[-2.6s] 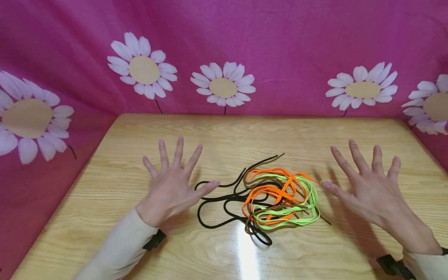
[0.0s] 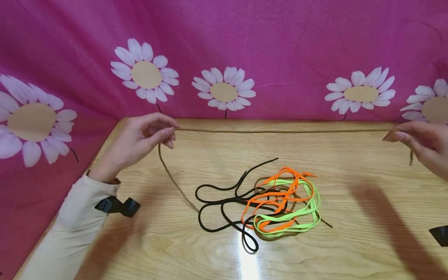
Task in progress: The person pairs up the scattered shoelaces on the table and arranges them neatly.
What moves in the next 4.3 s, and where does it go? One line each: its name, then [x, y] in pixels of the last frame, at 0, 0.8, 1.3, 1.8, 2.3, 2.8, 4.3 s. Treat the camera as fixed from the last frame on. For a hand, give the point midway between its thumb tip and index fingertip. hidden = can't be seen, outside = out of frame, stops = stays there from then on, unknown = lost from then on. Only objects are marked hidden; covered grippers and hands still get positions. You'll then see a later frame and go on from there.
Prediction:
brown shoelace: [259, 131] [270, 139] stops
brown shoelace: [281, 233] [281, 233] [281, 233] [281, 233] [281, 233] [281, 233] [303, 156]
left hand: [181, 132] [161, 133] [161, 136] [162, 136] [167, 133] [247, 177] [201, 151]
right hand: [384, 133] [386, 141] [373, 147] [373, 146] [367, 137] [294, 169] [350, 161]

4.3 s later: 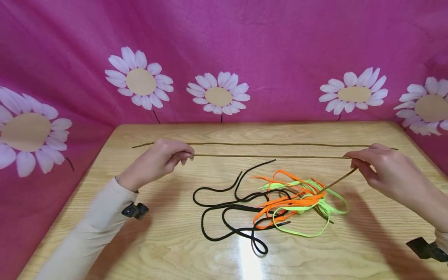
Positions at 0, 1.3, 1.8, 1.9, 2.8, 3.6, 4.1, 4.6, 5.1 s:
brown shoelace: [298, 157] [269, 150] [271, 148] [270, 148] [268, 149] [266, 149] [267, 145] [267, 145] [258, 145]
left hand: [196, 156] [126, 145] [130, 143] [132, 143] [143, 143] [148, 146] [151, 143] [149, 144] [166, 140]

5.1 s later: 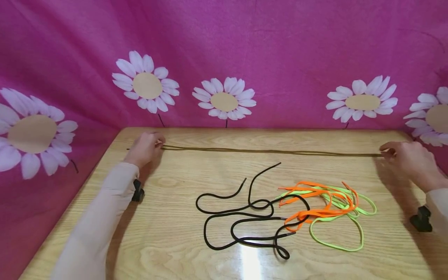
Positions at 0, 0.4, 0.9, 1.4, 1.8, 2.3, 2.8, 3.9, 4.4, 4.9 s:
black shoelace: [270, 218] [270, 218] [273, 226] [274, 213] [288, 191] [305, 174] [289, 167] [279, 167] [273, 167] [269, 171]
left hand: [170, 144] [243, 187] [241, 218] [258, 205] [228, 177] [190, 163] [157, 158] [139, 152] [133, 149] [138, 156]
right hand: [376, 154] [311, 180] [299, 210] [274, 213] [295, 201] [345, 183] [392, 173] [432, 170] [419, 165] [417, 170]

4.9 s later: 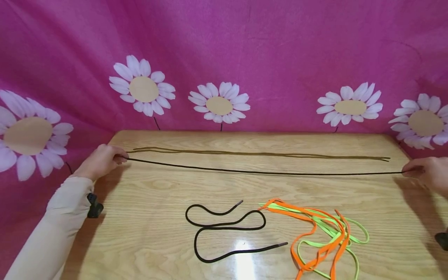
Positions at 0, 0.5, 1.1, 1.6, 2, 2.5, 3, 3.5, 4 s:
left hand: [134, 159] [135, 159] [137, 157] [135, 157] [134, 158] [147, 152] [226, 182] [240, 202] [231, 192]
right hand: [401, 172] [390, 171] [389, 170] [389, 170] [388, 170] [372, 166] [296, 201] [277, 241] [281, 226]

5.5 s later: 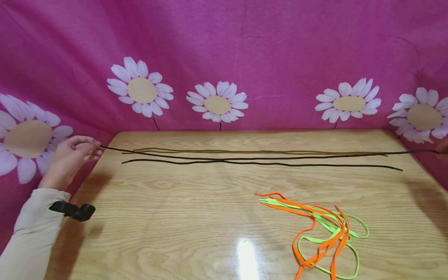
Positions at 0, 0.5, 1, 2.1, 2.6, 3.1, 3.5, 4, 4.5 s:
orange shoelace: [330, 236] [330, 236] [330, 236] [330, 236] [330, 236] [330, 236] [330, 236] [330, 236] [324, 229]
left hand: [106, 143] [129, 148] [136, 156] [137, 159] [137, 160] [142, 152] [234, 168] [290, 201] [281, 204]

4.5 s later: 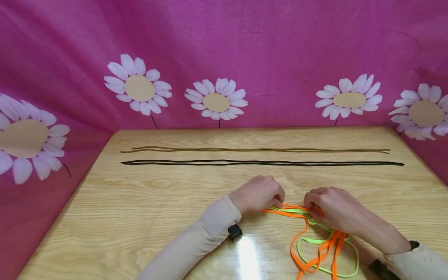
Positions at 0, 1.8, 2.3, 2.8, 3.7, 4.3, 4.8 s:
orange shoelace: [324, 236] [265, 167] [269, 166] [269, 178] stops
left hand: [281, 203] [137, 164] [145, 169] [159, 175] [161, 174] [160, 172] [183, 168]

